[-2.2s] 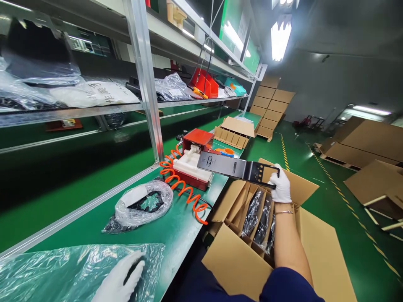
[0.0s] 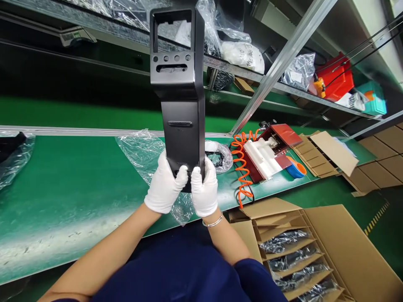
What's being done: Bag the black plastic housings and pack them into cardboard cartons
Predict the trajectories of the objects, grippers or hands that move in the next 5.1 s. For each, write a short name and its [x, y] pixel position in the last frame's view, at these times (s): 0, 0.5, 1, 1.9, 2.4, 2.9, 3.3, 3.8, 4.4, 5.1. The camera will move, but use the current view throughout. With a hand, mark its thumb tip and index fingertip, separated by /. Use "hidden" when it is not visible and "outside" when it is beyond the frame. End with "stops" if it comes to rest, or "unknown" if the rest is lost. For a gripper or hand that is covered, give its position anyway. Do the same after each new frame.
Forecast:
long black plastic housing: [181, 102] [178, 104] [165, 118] [158, 145] [155, 144] [194, 164] [212, 174] [210, 167] [159, 172] [150, 192]
left hand: [188, 164]/[170, 146] [184, 162]/[167, 148] [152, 149]/[167, 142] [150, 145]/[166, 161] [137, 147]/[162, 147] [166, 168]/[152, 168] [184, 175]/[173, 170] [149, 161]/[153, 146] [113, 206]/[111, 186] [140, 225]/[138, 212]
right hand: [194, 168]/[202, 156] [194, 165]/[200, 154] [190, 167]/[189, 159] [164, 209]/[165, 202] [192, 178]/[194, 191] [237, 170]/[243, 156] [250, 172]/[253, 170] [262, 174]/[263, 179] [219, 151]/[222, 132] [137, 155]/[143, 153]

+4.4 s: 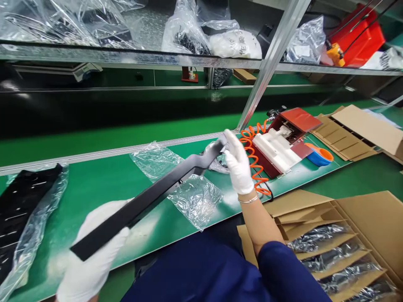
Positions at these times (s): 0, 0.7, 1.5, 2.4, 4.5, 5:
long black plastic housing: [165, 186] [164, 203] [163, 205] [165, 202] [269, 184] [250, 186]
clear plastic bag: [179, 186] [179, 186] [179, 186] [179, 186] hidden [153, 163]
left hand: [130, 224]/[125, 206] [159, 236]/[156, 224] [162, 235]/[159, 220] [163, 234]/[159, 221] unknown
right hand: [221, 155]/[222, 134] [147, 170]/[153, 167] [143, 172]/[149, 168] [146, 170]/[154, 168] [323, 204]/[328, 219] [298, 197]/[304, 212]

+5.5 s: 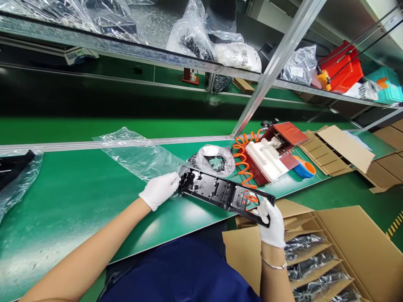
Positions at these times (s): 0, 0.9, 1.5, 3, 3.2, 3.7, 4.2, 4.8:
long black plastic housing: [224, 193] [188, 187] [170, 184] [149, 185] [146, 184] [157, 177] [179, 179] [183, 181]
clear plastic bag: [145, 159] [146, 175] [146, 178] [150, 187] [149, 186] [156, 180] [176, 179] [181, 182]
left hand: [177, 179]/[175, 185] [202, 194]/[198, 202] [198, 199]/[194, 207] [186, 231]/[188, 211] [176, 217]/[179, 223] unknown
right hand: [264, 200]/[266, 213] [227, 194]/[231, 204] [208, 191]/[210, 190] [188, 190]/[187, 193] [175, 194]/[176, 191] [190, 202]/[187, 190] [208, 209]/[204, 196] [210, 213]/[205, 200]

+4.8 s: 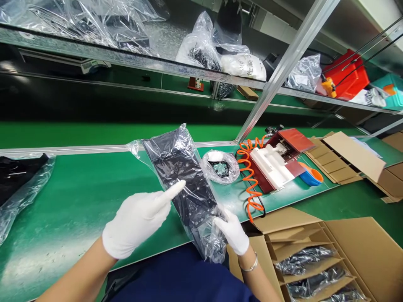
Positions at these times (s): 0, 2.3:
long black plastic housing: [188, 186] [266, 196]
clear plastic bag: [186, 188] [266, 191]
left hand: [163, 200]/[180, 186] [272, 232]/[266, 224]
right hand: [214, 221]/[210, 206] [280, 272]/[293, 252]

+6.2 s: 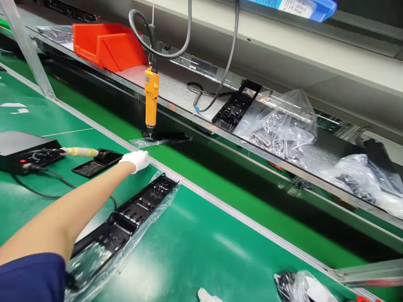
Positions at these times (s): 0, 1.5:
long black plastic housing: [167, 137] [199, 168]
clear plastic bag: [150, 143] [207, 176]
left hand: [151, 158]/[147, 152] [184, 177]/[183, 179]

